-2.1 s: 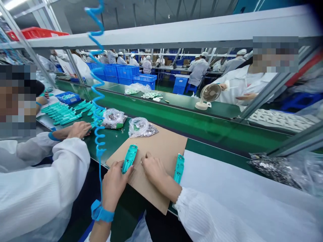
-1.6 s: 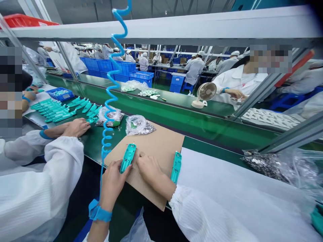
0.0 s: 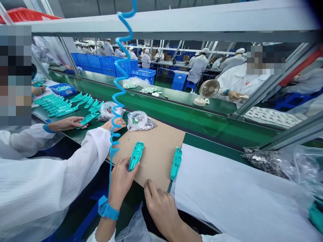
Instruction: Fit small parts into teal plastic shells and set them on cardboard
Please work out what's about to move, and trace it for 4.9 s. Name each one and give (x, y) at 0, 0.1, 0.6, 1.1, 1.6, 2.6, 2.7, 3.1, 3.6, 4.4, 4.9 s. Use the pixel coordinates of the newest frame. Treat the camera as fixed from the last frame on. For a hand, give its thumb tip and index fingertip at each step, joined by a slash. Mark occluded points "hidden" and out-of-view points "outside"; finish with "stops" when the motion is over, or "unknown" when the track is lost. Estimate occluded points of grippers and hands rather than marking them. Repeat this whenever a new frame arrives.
teal plastic shell: (136, 156) (137, 156) (161, 165) (216, 185) (217, 188) (216, 188) (216, 188) (216, 188) (216, 186) (218, 188) (218, 188)
left hand: (138, 161)/(135, 161) (139, 161)/(136, 161) (164, 175)/(160, 170) (222, 201)/(213, 182) (222, 216)/(223, 187) (225, 223)/(221, 188) (225, 224)/(220, 188) (219, 219)/(221, 187) (217, 214)/(217, 189) (222, 218)/(221, 186) (223, 220)/(221, 189)
right hand: (154, 192)/(147, 184) (154, 194)/(147, 187) (198, 193)/(194, 188) (249, 208)/(240, 205) (234, 197)/(225, 196) (223, 192)/(214, 189) (224, 192)/(215, 189) (223, 191)/(216, 192) (278, 178)/(270, 180) (225, 191)/(218, 192) (229, 192)/(225, 197)

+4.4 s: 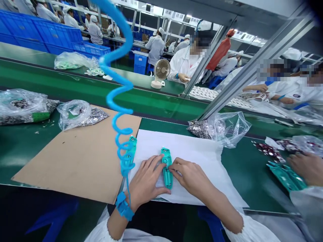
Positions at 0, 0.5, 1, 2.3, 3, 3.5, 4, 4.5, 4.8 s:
right hand: (172, 169)/(168, 170) (174, 169)/(173, 173) (187, 155)/(184, 154) (220, 125)/(219, 126) (228, 129)/(226, 129) (185, 175)/(179, 172) (185, 175)/(182, 176) (176, 185)/(171, 182) (174, 187)/(170, 185)

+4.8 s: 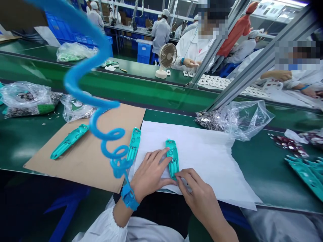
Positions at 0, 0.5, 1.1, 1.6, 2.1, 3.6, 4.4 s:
thin wooden-handled pressing tool: hidden hidden hidden (199, 173) (187, 148) (184, 151) (184, 151)
left hand: (178, 185)/(173, 160) (178, 184)/(174, 160) (178, 185)/(174, 158) (177, 185)/(173, 159) (179, 184)/(177, 155) (179, 186)/(177, 152) (178, 186)/(177, 152)
right hand: (179, 179)/(175, 177) (180, 179)/(177, 181) (180, 178)/(177, 181) (189, 167)/(187, 173) (187, 138)/(184, 137) (185, 143)/(185, 148) (184, 144)/(183, 148)

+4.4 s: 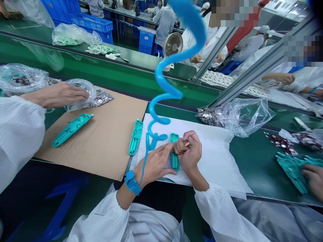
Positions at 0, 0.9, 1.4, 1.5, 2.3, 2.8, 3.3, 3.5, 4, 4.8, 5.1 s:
thin wooden-handled pressing tool: (186, 144) (182, 144) (180, 145) (188, 144) (197, 163) (190, 161) (194, 160) (194, 162) (187, 161) (188, 166) (186, 167)
left hand: (178, 176)/(179, 144) (177, 173)/(173, 145) (176, 176)/(173, 144) (177, 177)/(174, 146) (178, 178)/(173, 154) stops
right hand: (186, 137)/(185, 141) (180, 138)/(181, 145) (182, 137)/(180, 142) (192, 135)/(187, 140) (199, 154)/(196, 151) (193, 154)/(187, 152) (195, 153)/(193, 159) (196, 155)/(193, 160) (188, 153)/(187, 160) (190, 159)/(187, 165) (188, 159)/(185, 167)

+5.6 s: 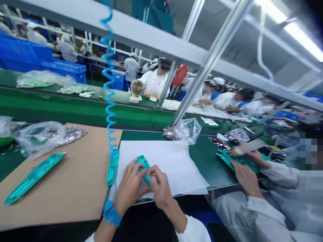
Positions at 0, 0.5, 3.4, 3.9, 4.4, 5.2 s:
teal plastic shell: (145, 169) (161, 162) (202, 157) stops
teal plastic shell: (113, 167) (113, 167) (147, 170) (148, 170) stops
left hand: (147, 183)/(149, 171) (148, 181)/(144, 159) (143, 164)/(144, 168) (143, 163)/(145, 163) (143, 163)/(145, 159) (147, 188)/(151, 169)
right hand: (150, 173)/(148, 176) (164, 170)/(163, 169) (182, 129)/(183, 131) (185, 131)/(184, 132) unknown

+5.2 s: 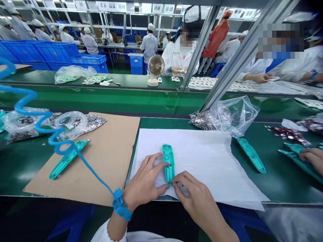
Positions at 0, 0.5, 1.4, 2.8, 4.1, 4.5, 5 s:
left hand: (166, 186)/(171, 166) (169, 187)/(169, 166) (171, 185)/(169, 162) (180, 195)/(173, 152) (182, 195)/(174, 162) (184, 193)/(175, 160) (182, 189)/(172, 150)
right hand: (175, 183)/(172, 185) (175, 182)/(173, 185) (177, 181)/(174, 183) (180, 143)/(186, 159) (186, 144)/(193, 161) (178, 146)/(186, 162) (177, 145)/(184, 163)

